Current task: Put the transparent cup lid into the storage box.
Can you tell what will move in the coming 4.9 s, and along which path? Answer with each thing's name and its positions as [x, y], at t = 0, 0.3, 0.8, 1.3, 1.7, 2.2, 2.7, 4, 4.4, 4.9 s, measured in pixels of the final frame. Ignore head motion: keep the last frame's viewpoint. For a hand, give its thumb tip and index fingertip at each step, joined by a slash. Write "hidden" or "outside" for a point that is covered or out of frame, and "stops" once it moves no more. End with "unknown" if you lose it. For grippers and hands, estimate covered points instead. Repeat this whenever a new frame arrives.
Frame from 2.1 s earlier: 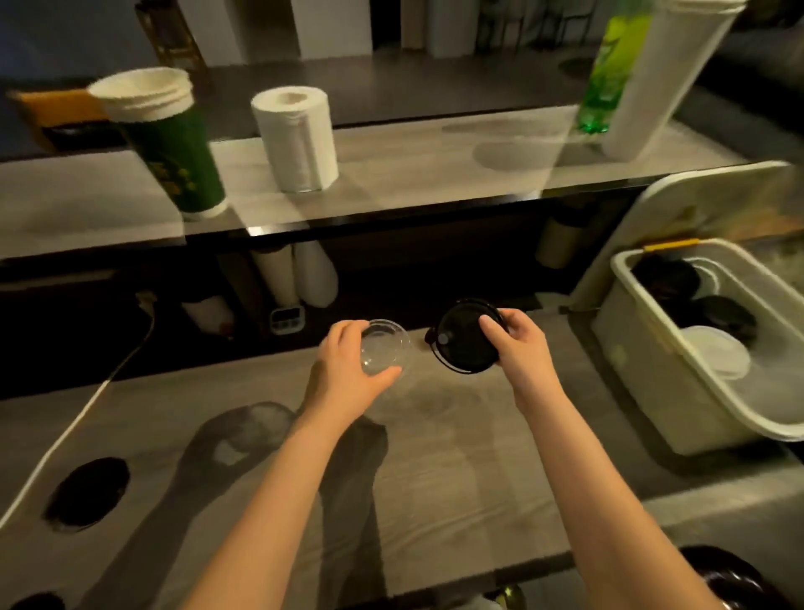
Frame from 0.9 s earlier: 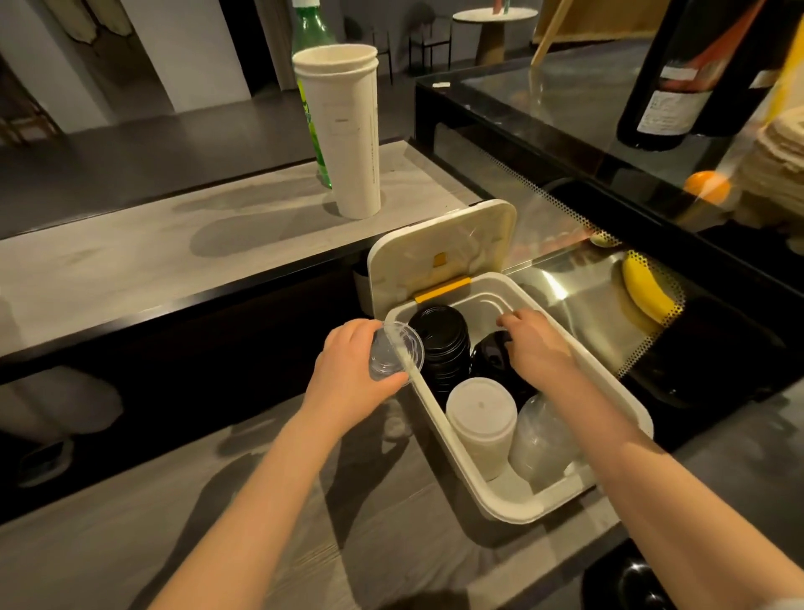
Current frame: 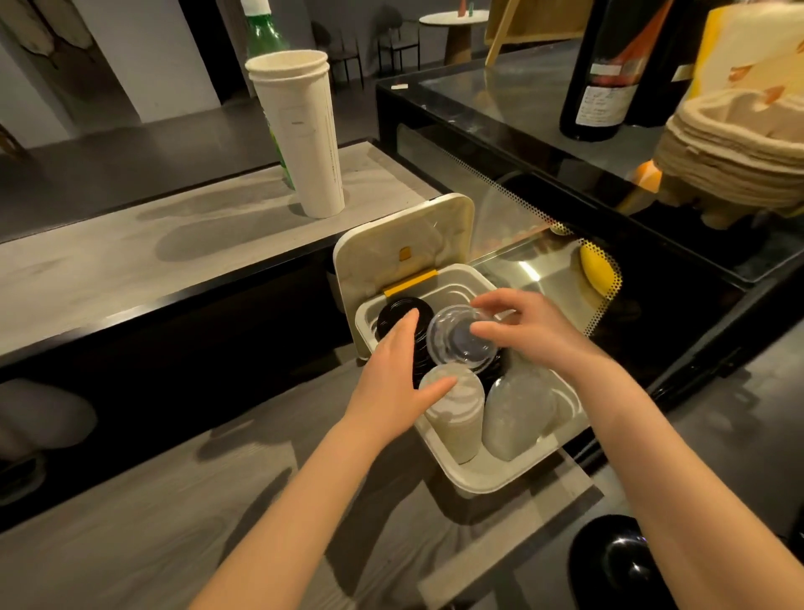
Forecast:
transparent cup lid: [460, 337] [522, 386] stops
black cup lid: outside outside outside outside outside outside outside outside [73, 475] [358, 381]
black cup lid: outside outside outside outside outside outside outside outside outside [240, 420]
left hand: [456, 374]/[420, 303] [459, 412]/[444, 387] [455, 411]/[448, 394] [396, 389]/[383, 352] [168, 489]/[148, 454] outside outside outside outside [278, 436]/[227, 375]
right hand: [468, 325]/[467, 303] [521, 362]/[532, 353] [539, 368]/[533, 366] [449, 369]/[452, 339] [237, 449]/[234, 409] outside outside outside [33, 533]/[72, 422] [331, 409]/[362, 345]

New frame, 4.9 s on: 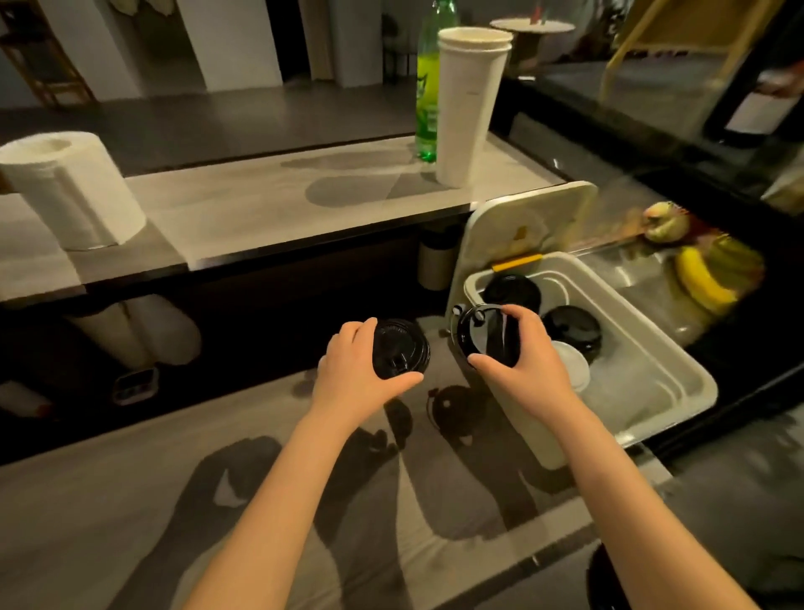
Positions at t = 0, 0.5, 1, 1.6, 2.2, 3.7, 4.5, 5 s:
black cup lid: [489, 336] [573, 294] [569, 327] [591, 323] stops
black cup lid: [397, 348] [463, 318] [451, 310] [529, 294] [513, 287] [500, 311] [499, 307] [487, 308]
left hand: [422, 370]/[372, 312] [485, 339]/[441, 281] [471, 329]/[433, 269] [552, 317]/[508, 249] [501, 312]/[479, 291] [506, 293]/[479, 287] [527, 302]/[517, 288] [533, 296]/[522, 279]
right hand: [469, 354]/[499, 303] [561, 306]/[586, 280] [564, 336]/[584, 314] [553, 272]/[548, 253] [524, 275]/[521, 263] [529, 300]/[514, 277] [554, 327]/[558, 323] [558, 314]/[557, 282]

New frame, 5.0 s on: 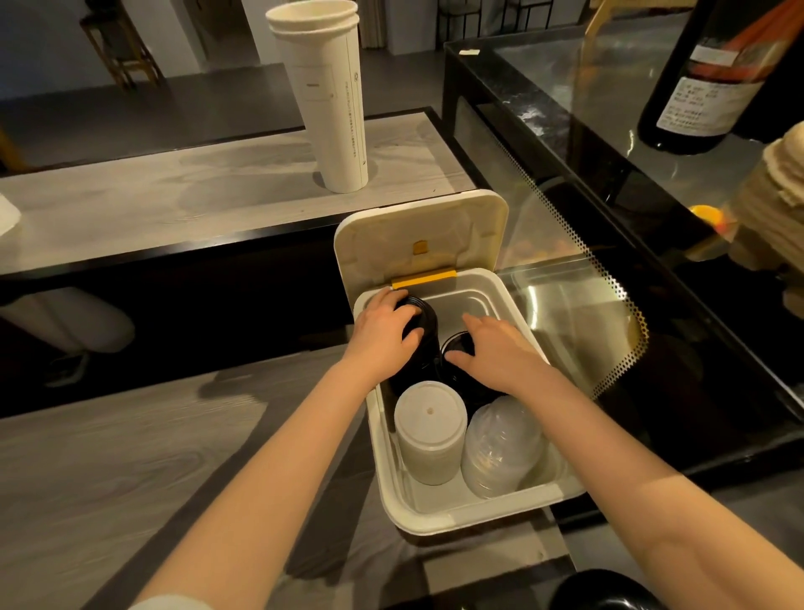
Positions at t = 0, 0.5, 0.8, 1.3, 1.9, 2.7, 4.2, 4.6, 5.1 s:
white storage box lid with yellow strip: [421, 243] [420, 242] [420, 244] [425, 262] [408, 246] [388, 302] [441, 346] [457, 391] [457, 389]
left hand: [420, 325]/[419, 302] [382, 238]/[374, 203] [383, 222]/[370, 203] [388, 236]/[378, 232] [356, 212]/[348, 207] [294, 351]/[289, 323] [430, 453]/[409, 422] [457, 541]/[438, 472] [458, 539]/[449, 466]
right hand: [444, 349]/[462, 308] [442, 213]/[447, 178] [437, 213]/[452, 195] [432, 232]/[454, 234] [416, 203]/[445, 195] [433, 381]/[446, 374] [489, 436]/[503, 384] [510, 533]/[514, 480] [502, 528]/[506, 441]

